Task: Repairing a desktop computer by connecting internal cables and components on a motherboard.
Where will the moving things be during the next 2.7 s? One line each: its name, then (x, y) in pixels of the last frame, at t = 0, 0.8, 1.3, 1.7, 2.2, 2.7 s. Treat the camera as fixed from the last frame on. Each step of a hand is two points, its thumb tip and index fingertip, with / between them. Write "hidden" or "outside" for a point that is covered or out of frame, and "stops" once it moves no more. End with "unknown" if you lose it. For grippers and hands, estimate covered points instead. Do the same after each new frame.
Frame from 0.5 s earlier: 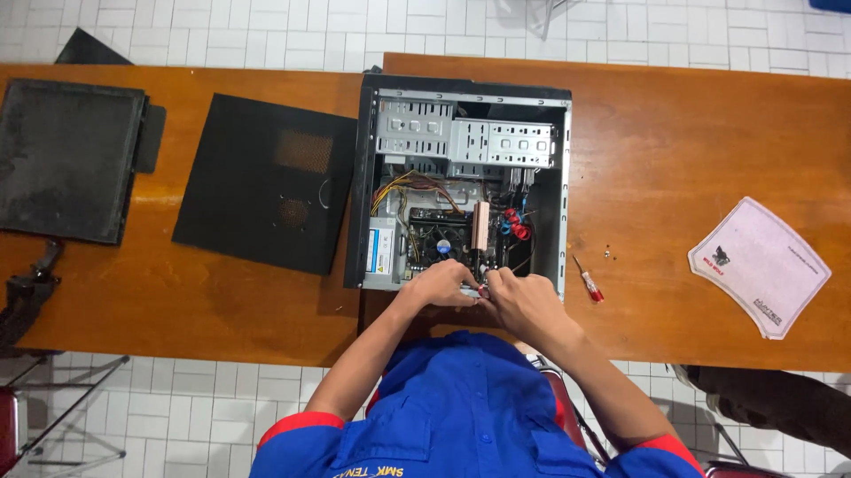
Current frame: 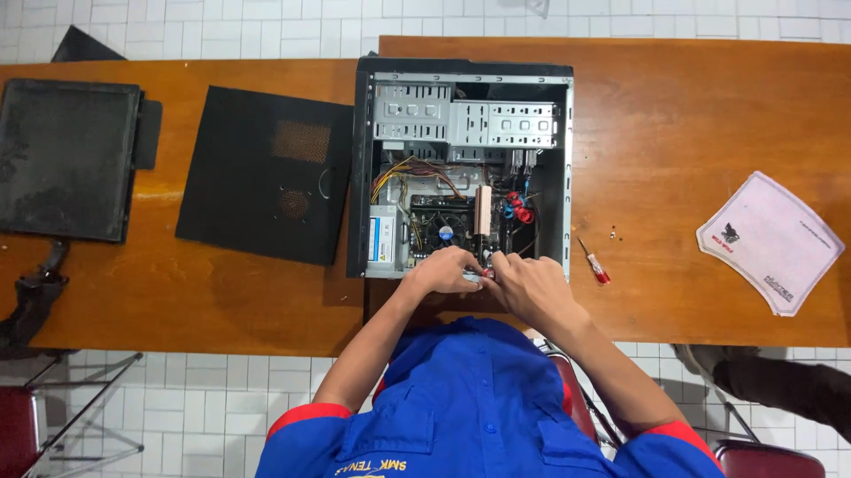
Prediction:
left hand: (482, 291)/(483, 275) (479, 289)/(483, 275) (479, 286)/(483, 273) (475, 286)/(484, 274) (478, 292)/(494, 246) (485, 286)/(490, 250)

